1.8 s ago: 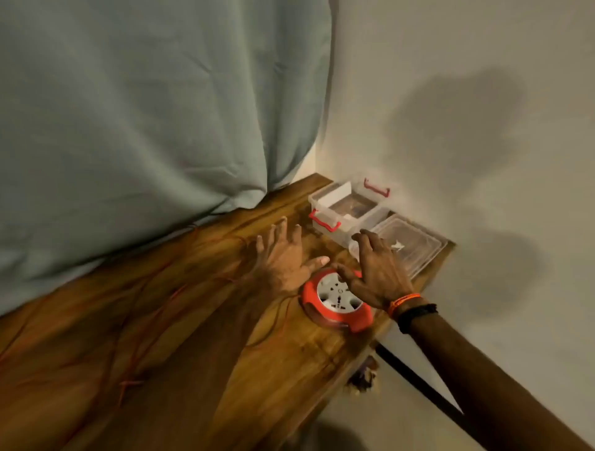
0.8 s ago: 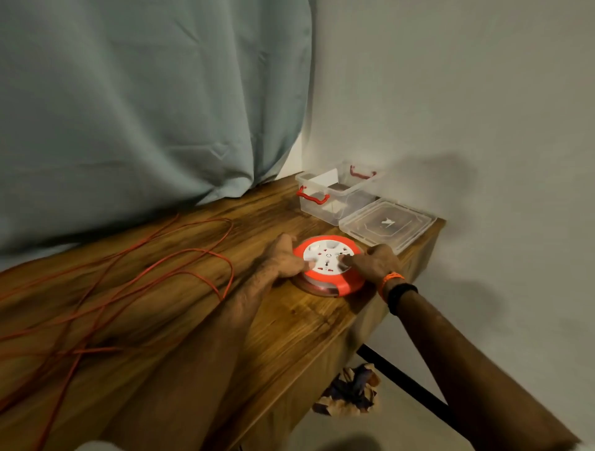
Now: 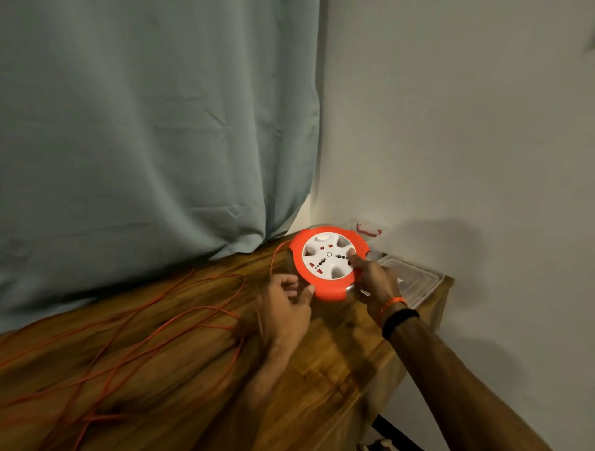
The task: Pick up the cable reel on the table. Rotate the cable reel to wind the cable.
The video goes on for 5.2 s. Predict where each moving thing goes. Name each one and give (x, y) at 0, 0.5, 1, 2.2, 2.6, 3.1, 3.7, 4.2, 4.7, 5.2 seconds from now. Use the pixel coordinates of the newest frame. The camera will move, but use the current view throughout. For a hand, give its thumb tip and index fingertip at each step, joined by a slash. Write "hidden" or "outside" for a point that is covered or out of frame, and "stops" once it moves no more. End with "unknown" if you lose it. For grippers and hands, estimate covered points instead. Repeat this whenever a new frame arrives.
orange and white cable reel with cord: (328, 260) (320, 265) (313, 261) stops
left hand: (312, 285)/(296, 276) (316, 268)/(316, 253) (316, 262)/(308, 241) (296, 256)/(318, 246) (301, 256)/(317, 245) (300, 256)/(317, 244) (305, 255)/(318, 242) (302, 254)/(318, 241) (310, 252)/(321, 239) (304, 252)/(318, 240)
right hand: (346, 251)/(349, 265) (344, 257)/(339, 272) (325, 274)/(316, 245) (320, 274)/(303, 245) (310, 249)/(330, 246) (322, 275)/(303, 245) (313, 243)/(330, 260) (321, 274)/(309, 239) (316, 243)/(328, 256) (323, 264)/(326, 236)

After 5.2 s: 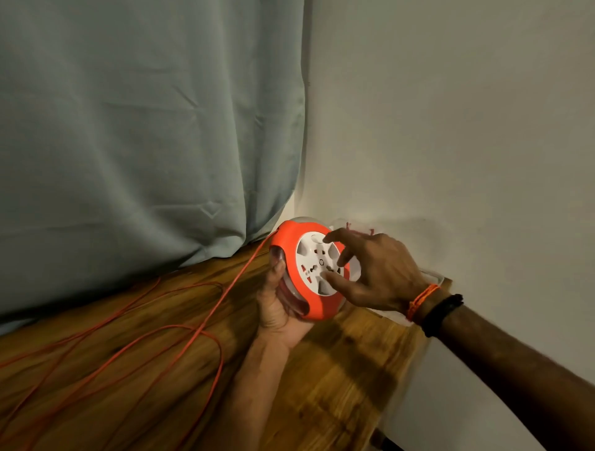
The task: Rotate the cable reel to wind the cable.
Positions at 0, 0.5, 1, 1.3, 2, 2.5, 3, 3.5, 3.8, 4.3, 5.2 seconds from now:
right hand: (320, 271)/(322, 236) (314, 280)/(302, 240) (314, 250)/(327, 255) (317, 278)/(311, 238) (327, 268)/(329, 277) (316, 271)/(314, 230) (312, 248)/(327, 256) (323, 253)/(337, 243) (319, 286)/(307, 247) (328, 290)/(333, 292) (312, 283)/(300, 242)

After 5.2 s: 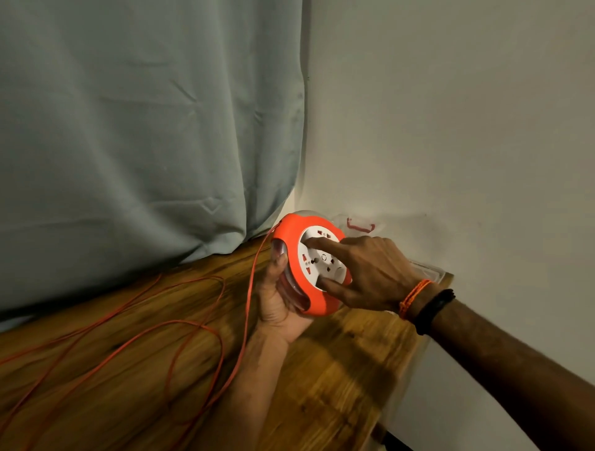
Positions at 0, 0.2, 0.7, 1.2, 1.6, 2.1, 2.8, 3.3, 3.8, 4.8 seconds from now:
left hand: (299, 253)/(312, 235) (303, 253)/(316, 236) (300, 253)/(312, 236) (296, 252)/(311, 236) (309, 261)/(321, 240) (302, 257)/(315, 236) (307, 255)/(318, 239) (301, 253)/(311, 236) stops
right hand: (313, 277)/(301, 235) (311, 270)/(313, 233) (325, 239)/(335, 251) (310, 276)/(301, 233) (316, 238)/(327, 264) (322, 249)/(338, 235) (314, 243)/(326, 257) (322, 254)/(332, 232) (316, 282)/(299, 238) (315, 279)/(305, 235)

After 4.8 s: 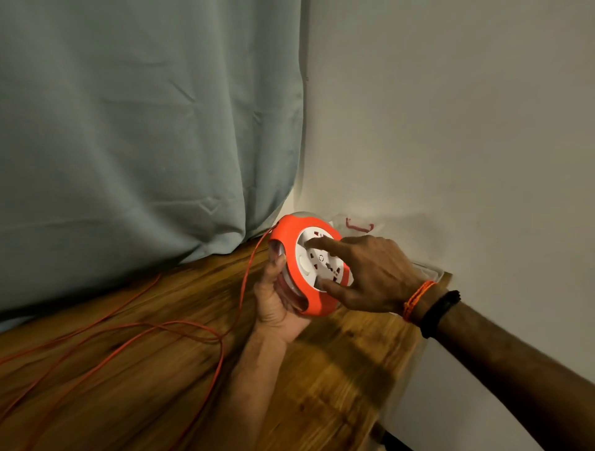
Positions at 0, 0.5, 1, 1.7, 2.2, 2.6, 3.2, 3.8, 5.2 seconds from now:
left hand: (299, 251)/(311, 233) (306, 253)/(316, 237) (300, 255)/(311, 234) (312, 256)/(323, 237) (306, 253)/(314, 236) (304, 254)/(315, 235) (309, 255)/(318, 238) (301, 252)/(311, 233) (300, 254)/(311, 235)
right hand: (314, 278)/(304, 234) (324, 240)/(325, 262) (324, 255)/(331, 237) (317, 240)/(327, 250) (330, 244)/(338, 249) (313, 277)/(311, 230) (320, 243)/(324, 266) (314, 275)/(304, 230) (310, 276)/(305, 231)

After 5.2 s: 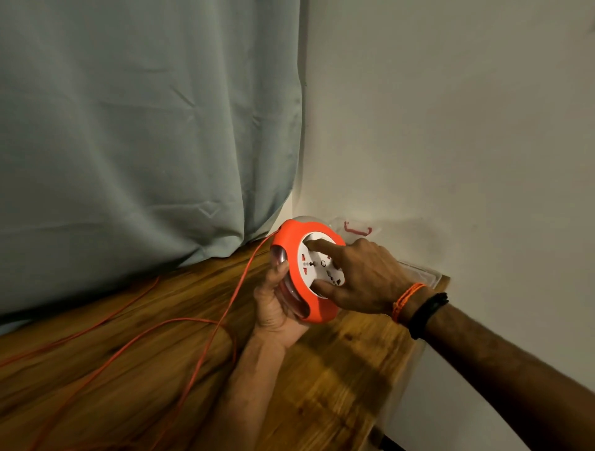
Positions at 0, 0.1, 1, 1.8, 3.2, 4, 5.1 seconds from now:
left hand: (299, 258)/(310, 239) (300, 258)/(313, 240) (299, 258)/(311, 239) (302, 261)/(315, 242) (301, 259)/(311, 241) (309, 266)/(322, 245) (309, 264)/(318, 243)
right hand: (308, 279)/(303, 235) (309, 277)/(310, 236) (314, 286)/(306, 242) (317, 255)/(334, 258) (326, 278)/(329, 246) (319, 245)/(321, 272) (314, 245)/(324, 263)

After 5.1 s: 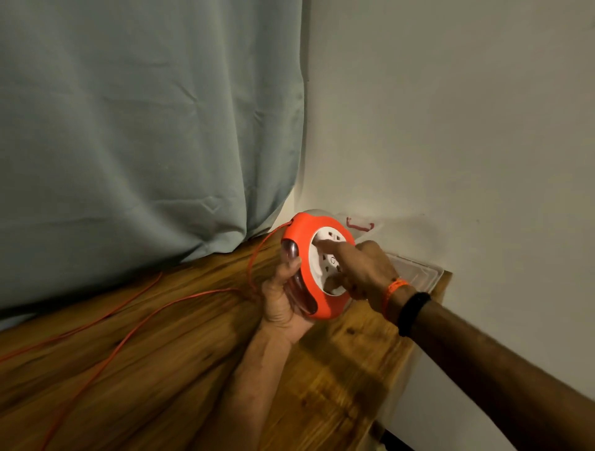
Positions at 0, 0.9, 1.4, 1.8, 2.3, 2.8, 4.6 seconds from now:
right hand: (317, 238)/(327, 257) (313, 275)/(306, 231) (348, 295)/(352, 295) (322, 257)/(332, 236) (323, 281)/(309, 239) (313, 250)/(332, 249) (329, 280)/(313, 244)

